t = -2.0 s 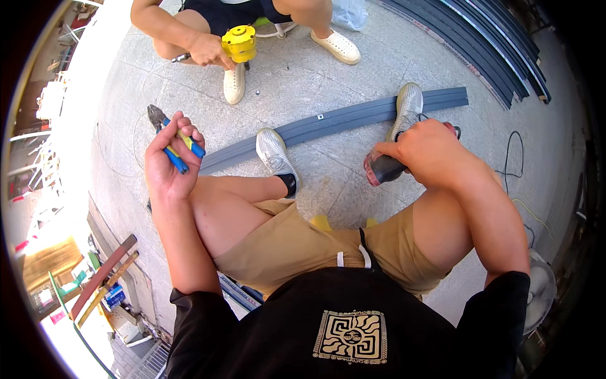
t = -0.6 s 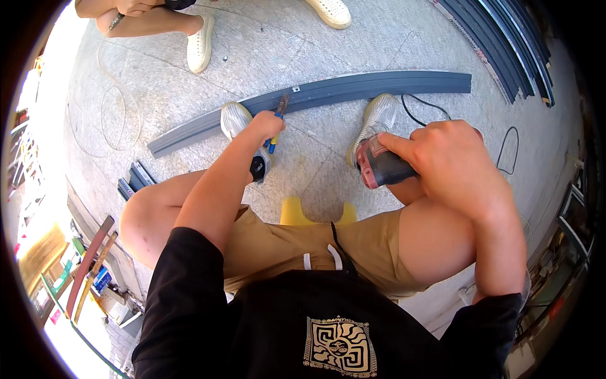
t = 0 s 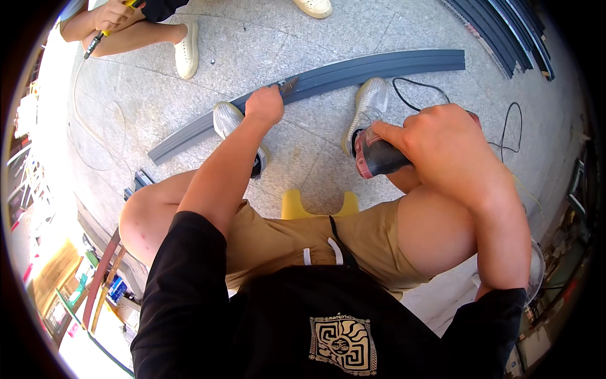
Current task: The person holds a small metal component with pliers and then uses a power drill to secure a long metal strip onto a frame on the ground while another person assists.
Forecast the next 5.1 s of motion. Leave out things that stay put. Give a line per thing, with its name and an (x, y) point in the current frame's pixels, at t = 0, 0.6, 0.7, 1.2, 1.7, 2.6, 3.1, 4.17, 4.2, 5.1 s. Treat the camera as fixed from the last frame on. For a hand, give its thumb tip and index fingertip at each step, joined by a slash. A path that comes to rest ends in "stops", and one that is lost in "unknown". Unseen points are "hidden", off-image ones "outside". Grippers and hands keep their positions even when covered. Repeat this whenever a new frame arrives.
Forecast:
pliers with blue and yellow handles: (281, 90) (275, 85) (276, 86) (278, 83) (220, 89) (177, 123) (178, 121) (179, 121) (179, 119) (182, 126)
red corded power drill: (383, 152) (382, 151) (382, 151) (381, 148) (384, 141) (383, 125) (392, 126) (384, 132) (383, 133) (391, 136)
left hand: (275, 96)/(275, 88) (270, 99)/(271, 84) (265, 95)/(268, 83) (267, 92)/(269, 86) (197, 100)/(209, 96) (174, 139)/(177, 135) (174, 137)/(176, 132) (177, 134)/(181, 127) (177, 134)/(181, 127) (182, 137)/(183, 133)
right hand: (416, 151)/(401, 139) (417, 153)/(400, 139) (418, 153)/(400, 138) (415, 150)/(399, 136) (398, 147)/(402, 127) (406, 141)/(392, 112) (412, 140)/(406, 117) (406, 143)/(400, 124) (405, 144)/(399, 125) (413, 147)/(405, 125)

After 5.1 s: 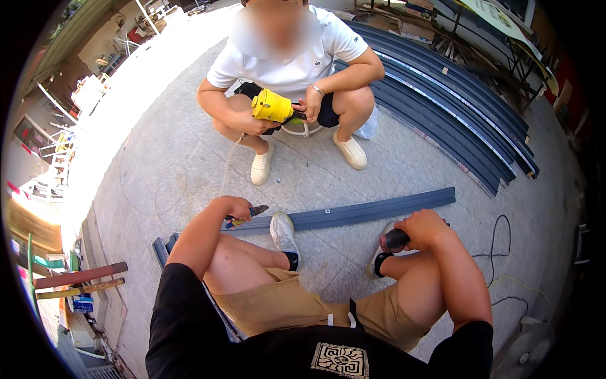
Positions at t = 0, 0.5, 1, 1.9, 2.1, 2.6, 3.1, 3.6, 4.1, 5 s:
pliers with blue and yellow handles: (250, 212) (255, 207) (251, 200) (245, 208) (237, 208) (246, 204) (238, 207) (226, 211) (232, 218) (308, 187)
red corded power drill: (395, 241) (397, 240) (400, 240) (469, 232) (465, 275) (436, 331) (426, 334) (430, 327) stops
left hand: (248, 220)/(248, 218) (254, 214)/(253, 213) (251, 206)/(251, 204) (242, 213)/(240, 213) (234, 214)/(235, 214) (240, 211)/(243, 208) (234, 215)/(233, 215) (225, 216)/(223, 216) (230, 225)/(228, 224) (309, 191)/(298, 201)
right hand: (408, 246)/(403, 234) (408, 243)/(405, 230) (413, 247)/(409, 231) (468, 247)/(470, 242) (461, 286)/(456, 284) (427, 340)/(423, 333) (410, 340)/(406, 340) (405, 322)/(406, 326) (407, 294)/(411, 297) (373, 163)/(375, 162)

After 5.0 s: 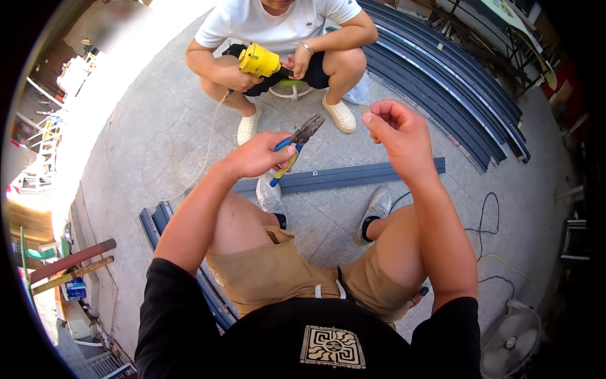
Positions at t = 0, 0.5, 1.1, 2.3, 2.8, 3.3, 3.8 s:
left hand: (296, 146)/(285, 157) (296, 151)/(291, 150) (296, 151)/(300, 139) (290, 149)/(300, 128) (291, 147)/(301, 125) (282, 142)/(286, 124) (279, 141)/(305, 114)
right hand: (365, 114)/(367, 114) (339, 122)/(339, 130) (334, 122)/(334, 129) (332, 129)/(335, 132) stops

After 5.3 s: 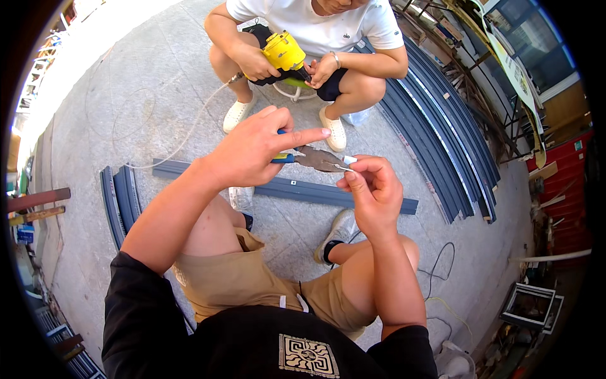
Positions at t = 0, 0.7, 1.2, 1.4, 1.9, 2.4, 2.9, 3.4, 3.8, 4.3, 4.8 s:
pliers with blue and yellow handles: (295, 156) (294, 156) (293, 155) (294, 154) (293, 154) (294, 154) (292, 158) (292, 157) (291, 156) (324, 154) (345, 161)
small silver metal bracket: (347, 164) (343, 161) (344, 162) (346, 160) (345, 159) (346, 159) (342, 161) (341, 163) (341, 157) (373, 148) (395, 159)
right hand: (349, 169)/(353, 165) (344, 167)/(348, 164) (345, 167)/(349, 165) (346, 165)/(349, 163) (345, 165)/(347, 160) (347, 164)/(348, 160) (343, 166)/(345, 163) (343, 168)/(345, 165) (348, 163)/(359, 143) (319, 169)/(320, 143) (343, 164)/(335, 152)

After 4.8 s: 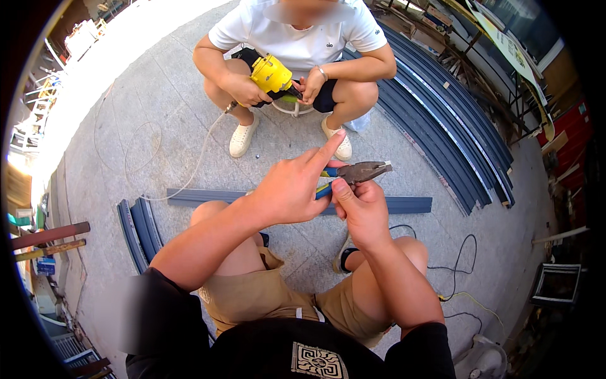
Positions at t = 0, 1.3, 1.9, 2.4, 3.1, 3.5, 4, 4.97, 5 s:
pliers with blue and yellow handles: (338, 175) (324, 173) (291, 167) (281, 173) (297, 183) (252, 161) (268, 179) (291, 178) (290, 177)
red corded power drill: (390, 330) (390, 330) (390, 330) (390, 330) (390, 330) (390, 330) (392, 327) (513, 309) (520, 297)
small silver metal bracket: (387, 166) (369, 162) (333, 159) (318, 169) (328, 181) (283, 153) (299, 177) (327, 179) (327, 176)
left hand: (328, 191)/(340, 127) (300, 174)/(289, 163) (275, 179)/(269, 166) (263, 185)/(261, 173) (271, 192)/(267, 178) (251, 183)/(247, 171) (257, 192)/(254, 178) (270, 189)/(270, 174) (270, 189)/(270, 174)
right hand: (336, 179)/(328, 167) (338, 174)/(325, 180) (377, 178)/(363, 183) (432, 169)/(417, 165) (383, 314)/(380, 314) (342, 327)/(331, 332) (355, 318)/(352, 319) (494, 337)/(497, 305) (498, 334)/(500, 301)

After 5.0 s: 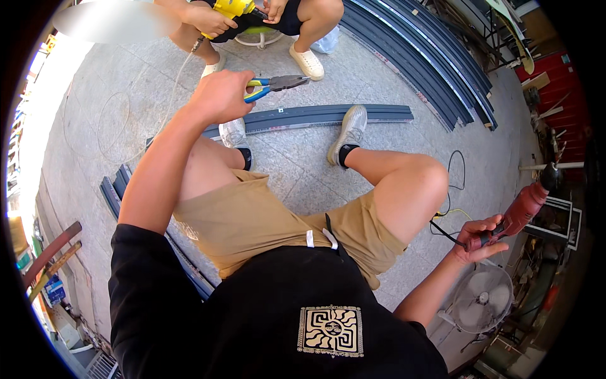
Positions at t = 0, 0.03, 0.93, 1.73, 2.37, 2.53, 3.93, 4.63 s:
pliers with blue and yellow handles: (268, 85) (267, 84) (257, 111) (259, 120) (265, 138) (265, 137) (263, 127) (261, 128)
red corded power drill: (521, 210) (525, 198) (459, 153) (449, 153) (465, 174) (473, 176) (472, 175) (387, 132)
small silver metal bracket: (306, 80) (305, 77) (288, 110) (280, 117) (283, 132) (283, 133) (282, 124) (280, 126)
left hand: (247, 100)/(245, 86) (247, 100)/(245, 85) (234, 122)/(232, 111) (243, 126)/(243, 120) (251, 139)/(254, 134) (250, 137)/(254, 134) (248, 131)/(252, 123) (247, 128)/(252, 123)
right hand: (506, 242)/(502, 207) (510, 239)/(505, 203) (456, 198)/(443, 167) (458, 196)/(442, 175) (471, 204)/(455, 189) (474, 204)/(457, 187) (471, 199)/(459, 183) (379, 124)/(380, 127)

